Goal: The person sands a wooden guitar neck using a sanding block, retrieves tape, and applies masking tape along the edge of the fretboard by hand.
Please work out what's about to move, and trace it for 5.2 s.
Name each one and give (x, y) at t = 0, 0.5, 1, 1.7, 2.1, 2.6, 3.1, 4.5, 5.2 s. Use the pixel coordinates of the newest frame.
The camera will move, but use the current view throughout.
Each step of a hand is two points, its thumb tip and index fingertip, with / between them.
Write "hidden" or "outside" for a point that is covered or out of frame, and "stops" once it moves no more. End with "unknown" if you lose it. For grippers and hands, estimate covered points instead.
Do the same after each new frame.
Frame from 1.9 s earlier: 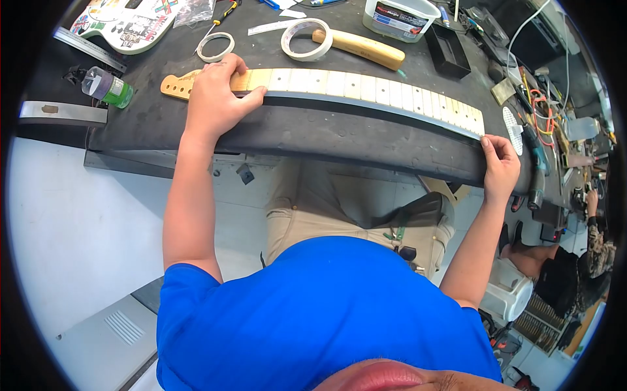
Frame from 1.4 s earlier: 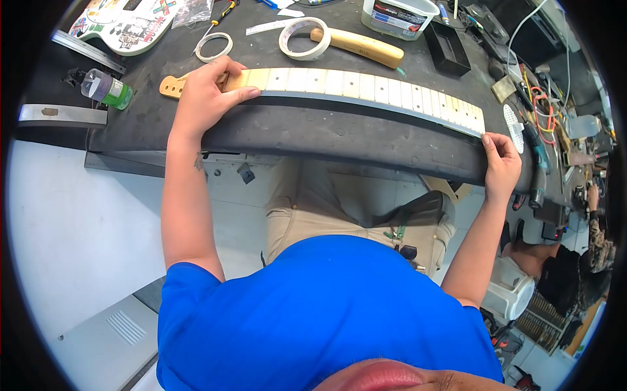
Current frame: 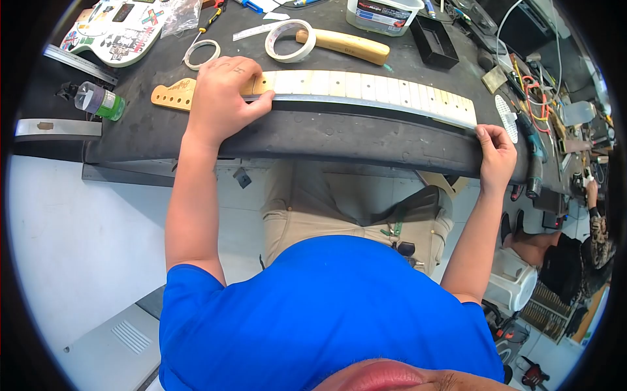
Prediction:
wooden guitar neck: (339, 84) (340, 84) (342, 85) (341, 85) (343, 85) (344, 85) (345, 85) (353, 86) (359, 86)
left hand: (264, 93)/(257, 73) (280, 91)/(276, 75) (276, 94)/(270, 82) (286, 91)/(275, 80) (285, 94)/(270, 82) (297, 90)/(289, 72) (305, 90)/(300, 70) (334, 93)/(333, 75) (356, 93)/(356, 76)

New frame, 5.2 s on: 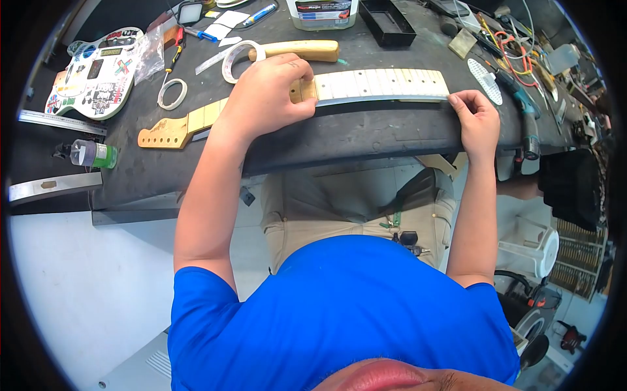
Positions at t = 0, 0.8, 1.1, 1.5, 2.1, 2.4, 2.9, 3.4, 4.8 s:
wooden guitar neck: (315, 88) (318, 87) (318, 87) (318, 88) (310, 92) (297, 93) (303, 90) stops
strip of masking tape: (329, 102) (331, 102) (332, 101) (335, 101) (342, 106) (347, 111) (425, 166) (445, 206) (323, 113)
left hand: (308, 97)/(304, 81) (316, 97)/(312, 74) (317, 97)/(315, 75) (320, 96)/(322, 80) (264, 117)/(257, 102) (231, 123)/(230, 113) (401, 162)/(418, 118) (395, 219)/(405, 196) (157, 165)/(160, 160)
right hand: (452, 96)/(453, 98) (450, 98)/(453, 100) (451, 99)/(453, 100) (450, 99)/(452, 100) (463, 105)/(464, 103) (486, 116)/(487, 116) (544, 185)/(552, 177) (575, 239)/(580, 226) (515, 108)/(511, 108)

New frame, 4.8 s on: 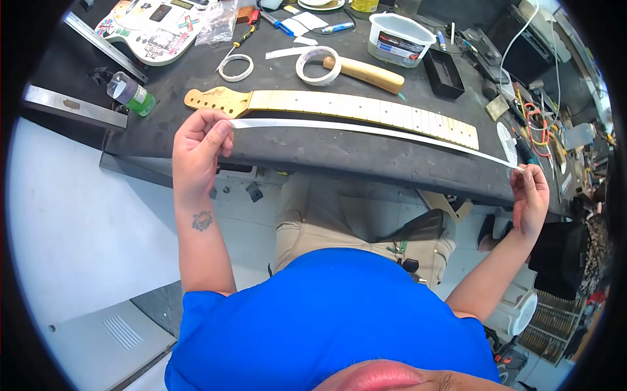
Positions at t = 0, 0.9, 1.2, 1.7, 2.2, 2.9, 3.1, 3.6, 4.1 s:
wooden guitar neck: (359, 109) (359, 109) (359, 109) (359, 109) (359, 109) (359, 109) (344, 112) (348, 133) (350, 134)
strip of masking tape: (397, 134) (420, 178) (488, 206) (433, 168) (377, 85) (364, 75) (368, 78) (377, 123) (373, 128)
left hand: (224, 124)/(228, 120) (230, 126)/(232, 113) (481, 213)/(512, 177) (312, 162)/(318, 154) (245, 83)/(247, 83) (241, 70)/(240, 75) (232, 77)/(234, 83) (214, 112)/(220, 115) (228, 113)/(225, 122)
right hand: (528, 171)/(524, 170) (517, 184)/(522, 182) (525, 208)/(541, 209) (559, 190)/(557, 192) (486, 104)/(481, 107) (476, 93)/(475, 102) (488, 107)/(486, 113) (501, 154)/(496, 155) (499, 154)/(495, 155)

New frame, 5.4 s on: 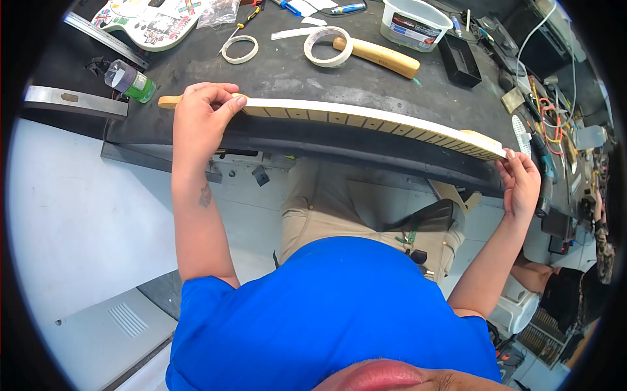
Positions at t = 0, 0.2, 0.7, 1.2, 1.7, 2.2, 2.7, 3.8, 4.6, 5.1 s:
left hand: (242, 100)/(237, 102) (242, 100)/(236, 101) (242, 115)/(256, 101) (245, 117)/(256, 97) (250, 115)/(259, 95) (250, 116)/(256, 97) (247, 115)/(261, 97) (266, 117)/(276, 94) (281, 122)/(293, 94) (282, 126)/(300, 96)

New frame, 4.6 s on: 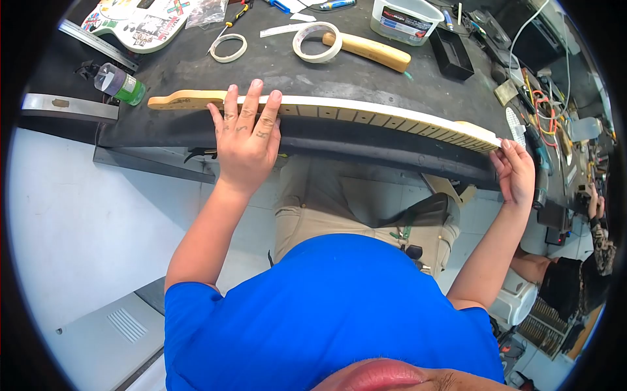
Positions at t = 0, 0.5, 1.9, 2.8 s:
left hand: (271, 120)/(281, 90) (271, 124)/(288, 92) (271, 125)/(302, 94) (277, 125)/(311, 93)

